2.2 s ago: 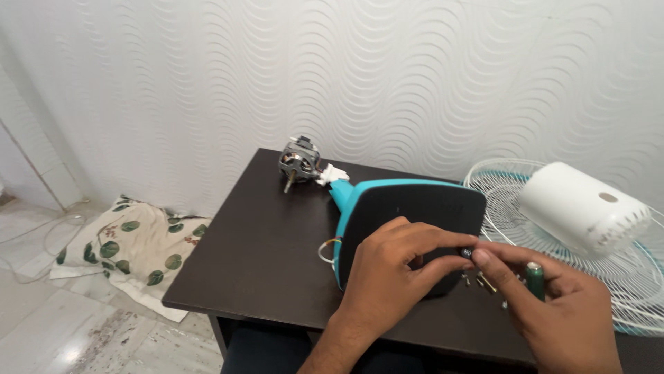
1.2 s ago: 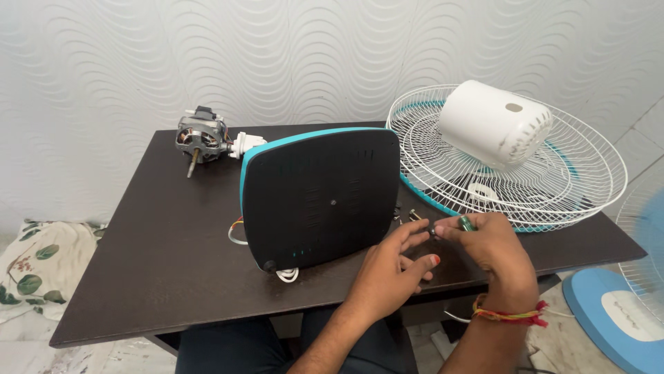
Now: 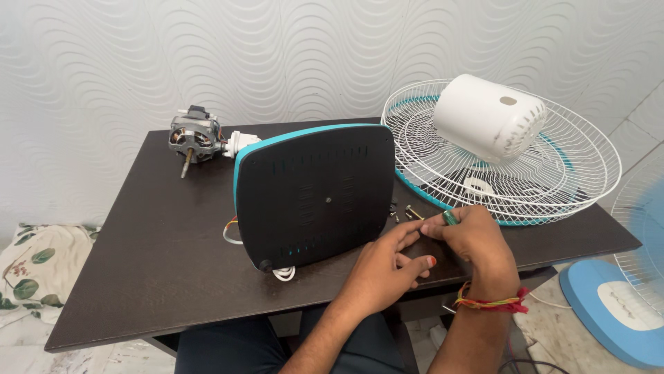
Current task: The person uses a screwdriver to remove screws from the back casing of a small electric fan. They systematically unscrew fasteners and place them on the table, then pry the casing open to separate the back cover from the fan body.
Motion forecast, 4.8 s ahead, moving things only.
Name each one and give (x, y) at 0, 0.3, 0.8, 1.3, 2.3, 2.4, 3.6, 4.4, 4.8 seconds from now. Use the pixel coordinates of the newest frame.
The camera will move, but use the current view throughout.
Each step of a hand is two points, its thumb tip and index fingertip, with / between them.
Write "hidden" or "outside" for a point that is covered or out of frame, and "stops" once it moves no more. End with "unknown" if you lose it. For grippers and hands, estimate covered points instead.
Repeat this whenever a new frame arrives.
green screwdriver: (449, 218) (452, 217) (463, 208) (414, 205) (342, 239) (340, 241) (318, 137) (273, 162) (273, 160)
black and teal fan base with motor: (316, 196) (316, 196) (316, 196) (316, 196) (309, 191) (309, 191) (315, 202) (276, 214) (286, 219)
left hand: (432, 262)/(422, 221) (429, 263)/(420, 224) (430, 266)/(412, 223) (317, 188)/(321, 174) (242, 161)/(244, 160) (250, 152)/(254, 157) (279, 201)/(237, 139) (213, 166)/(192, 129) (230, 174)/(214, 140)
right hand: (425, 228)/(428, 227) (427, 226)/(431, 229) (439, 203)/(447, 222) (400, 198)/(400, 192) (359, 232)/(354, 227) (353, 237)/(350, 230) (326, 128)/(328, 122) (274, 161)/(289, 134) (286, 170)/(304, 155)

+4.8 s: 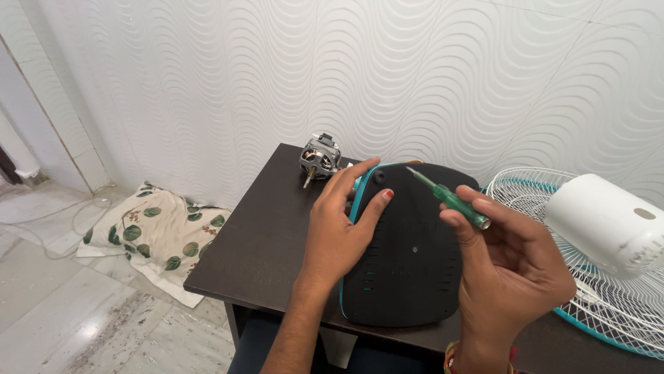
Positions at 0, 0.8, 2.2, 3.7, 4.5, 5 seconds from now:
green screwdriver: (446, 196) (415, 201) (412, 199) (401, 199) stops
black and teal fan base with motor: (408, 245) (406, 246) (407, 247) (396, 245) (399, 245) (391, 246)
left hand: (390, 195)/(379, 164) (389, 194)/(377, 164) (389, 196)/(377, 166) (375, 193)/(389, 161) (378, 190)/(379, 180) (374, 190)/(378, 180)
right hand: (455, 207)/(477, 200) (429, 210)/(447, 193) (425, 211)/(430, 186) (406, 209)/(423, 188) (408, 212)/(434, 202) (399, 214)/(425, 208)

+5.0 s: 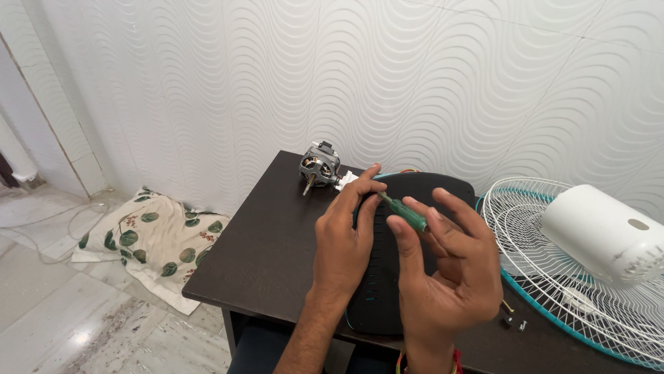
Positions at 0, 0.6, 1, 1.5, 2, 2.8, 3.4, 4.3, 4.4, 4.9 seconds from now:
green screwdriver: (403, 211) (399, 207) (415, 205) (415, 200) (413, 195) (411, 200) (417, 198) (410, 198) stops
black and teal fan base with motor: (392, 252) (394, 250) (405, 251) (408, 252) (409, 251) (404, 254) (409, 252) (398, 253) (397, 254) (403, 253)
left hand: (376, 197)/(379, 188) (369, 196)/(374, 184) (405, 209)/(371, 170) (421, 222)/(377, 178) (419, 222)/(381, 179) (421, 223)/(376, 177) (423, 223)/(376, 177) (420, 221)/(376, 179) (417, 217)/(376, 176) (418, 223)/(378, 174)
right hand: (401, 222)/(427, 216) (410, 213)/(427, 210) (428, 211)/(444, 213) (429, 202)/(447, 209) (431, 199)/(444, 198) (425, 213)/(444, 197) (440, 212)/(456, 201) (419, 212)/(440, 202) (412, 215)/(442, 204) (420, 206)/(440, 200)

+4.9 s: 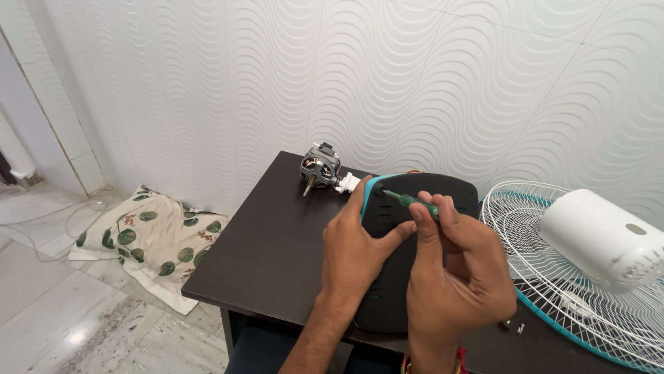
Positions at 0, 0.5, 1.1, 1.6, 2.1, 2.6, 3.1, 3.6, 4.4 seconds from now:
left hand: (418, 226)/(377, 176) (418, 226)/(375, 177) (421, 226)/(373, 177) (416, 221)/(362, 175) (404, 211)/(362, 175) (405, 210)/(365, 174) (406, 211)/(366, 174) (401, 207)/(366, 161) (384, 200)/(391, 190)
right hand: (420, 209)/(440, 203) (420, 210)/(425, 186) (436, 207)/(465, 192) (418, 214)/(448, 195) (429, 209)/(452, 189) (423, 210)/(447, 198) (424, 214)/(449, 198) (436, 212)/(487, 190) (422, 214)/(443, 206)

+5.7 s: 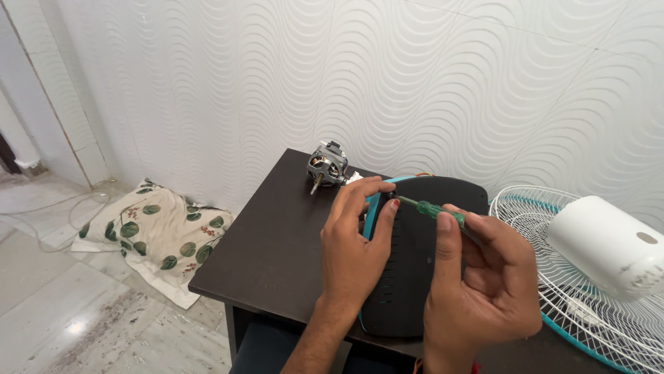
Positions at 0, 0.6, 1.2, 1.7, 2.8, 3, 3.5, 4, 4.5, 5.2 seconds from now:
right hand: (450, 215)/(478, 210) (454, 215)/(479, 210) (447, 223)/(477, 204) (448, 220)/(479, 205) (444, 227)/(476, 208) (444, 224)/(471, 212) (439, 222)/(460, 209) (444, 227)/(464, 217) (446, 228)/(464, 218) (440, 230)/(455, 219)

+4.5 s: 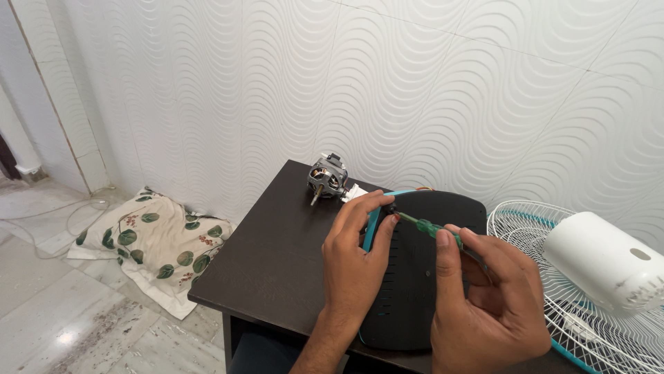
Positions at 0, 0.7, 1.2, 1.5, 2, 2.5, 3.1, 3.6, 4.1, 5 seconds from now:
right hand: (447, 240)/(465, 230) (441, 242)/(457, 231) (445, 241)/(459, 232) (438, 242)/(455, 239) (443, 248)/(463, 230) (450, 237)/(476, 219) (447, 241)/(459, 226) (440, 243)/(447, 230) (447, 240)/(486, 238) (451, 249)/(467, 242)

